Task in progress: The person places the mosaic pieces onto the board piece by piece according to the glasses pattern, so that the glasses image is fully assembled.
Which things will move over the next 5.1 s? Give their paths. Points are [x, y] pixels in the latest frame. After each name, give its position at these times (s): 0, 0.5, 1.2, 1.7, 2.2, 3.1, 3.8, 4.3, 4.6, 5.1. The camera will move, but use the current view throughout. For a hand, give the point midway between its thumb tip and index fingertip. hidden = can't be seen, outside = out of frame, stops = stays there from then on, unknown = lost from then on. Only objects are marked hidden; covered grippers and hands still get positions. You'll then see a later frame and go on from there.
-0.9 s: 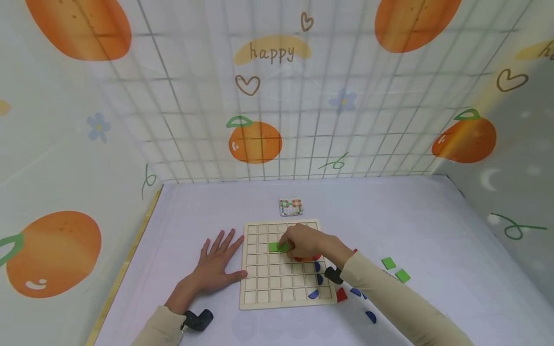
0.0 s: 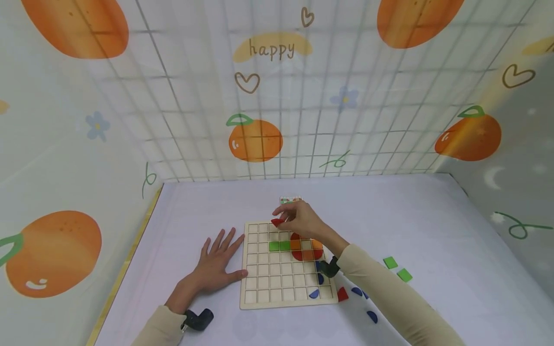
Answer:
red quarter-circle tile: [277, 222] [275, 229] [273, 235] stops
green square tile: hidden hidden hidden hidden [356, 269] [356, 269] [282, 238] [263, 238] stops
right hand: [274, 223] [273, 229] [269, 235] [272, 234] [317, 238] [348, 272] [279, 241] [260, 241] [260, 240] [263, 237]

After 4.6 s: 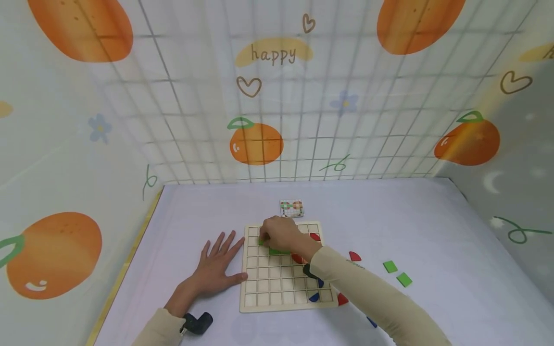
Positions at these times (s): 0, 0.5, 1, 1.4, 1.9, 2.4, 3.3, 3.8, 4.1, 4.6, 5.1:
red quarter-circle tile: [355, 257] [355, 257] [355, 257] [354, 249] [341, 242] [278, 214] [252, 243] [254, 249] [254, 246] [251, 244] [252, 241]
right hand: [260, 243] [264, 240] [315, 241] [344, 254] [331, 246] [276, 216] [251, 240] [253, 245] [252, 249] [249, 245] [250, 243]

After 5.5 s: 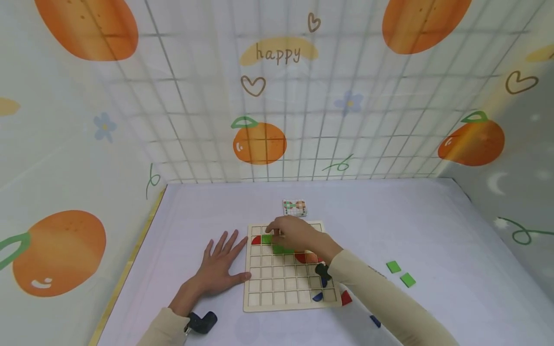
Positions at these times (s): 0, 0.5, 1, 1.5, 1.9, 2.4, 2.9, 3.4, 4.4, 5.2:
green square tile: [394, 266] [394, 266] [392, 262] [374, 252] [312, 236] [258, 249] stops
red quarter-circle tile: [346, 298] [346, 298] [346, 298] [346, 298] [346, 298] hidden hidden hidden [346, 299] [333, 264]
right hand: [268, 237] [349, 248] [384, 263] [363, 250] [301, 238] [251, 250] [250, 253] [258, 252] [342, 294] [329, 265]

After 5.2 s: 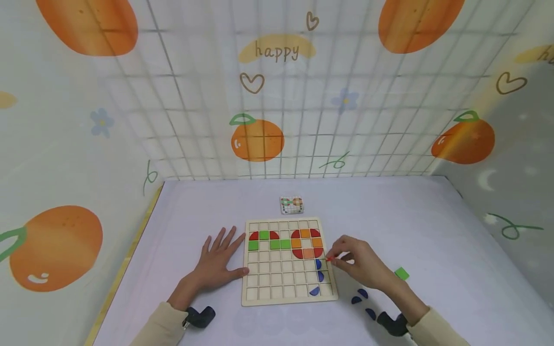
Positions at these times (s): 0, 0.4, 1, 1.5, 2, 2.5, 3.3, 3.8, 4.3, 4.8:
red quarter-circle tile: [330, 258] [297, 223] [272, 233] [256, 259] stops
right hand: [326, 259] [295, 225] [265, 235] [254, 255] [250, 259] [249, 259] [250, 255] [299, 259] [356, 285] [365, 276]

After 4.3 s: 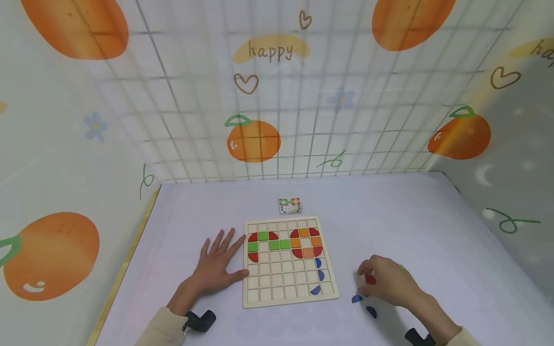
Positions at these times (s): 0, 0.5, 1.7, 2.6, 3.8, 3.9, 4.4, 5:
green square tile: [403, 267] hidden [345, 246] [265, 253] stops
red quarter-circle tile: [370, 279] [373, 273] hidden [411, 293] [411, 293] [411, 293] [409, 290] [407, 288]
right hand: [356, 283] [365, 274] [340, 248] [259, 257] [273, 263] [284, 265] [356, 279] [395, 290]

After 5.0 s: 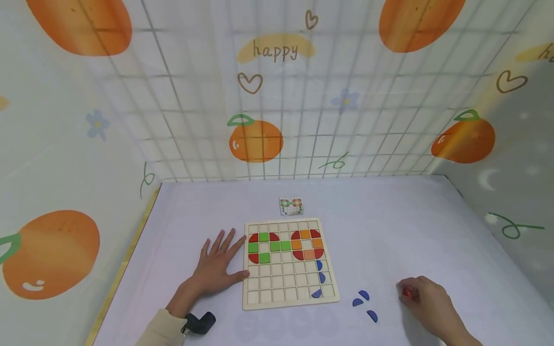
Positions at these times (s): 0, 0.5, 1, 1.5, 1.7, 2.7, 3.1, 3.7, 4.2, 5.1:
red quarter-circle tile: [409, 292] [366, 273] [307, 251] [278, 253] [275, 257] [275, 257] [275, 257] [275, 257] [275, 257] hidden
blue semicircle tile: [364, 295] [364, 295] [364, 295] hidden hidden hidden hidden [363, 298] [361, 285] [262, 266]
right hand: [397, 294] [356, 275] [303, 251] [276, 251] [272, 254] [286, 256] [324, 275] [358, 304] [350, 292] [259, 262]

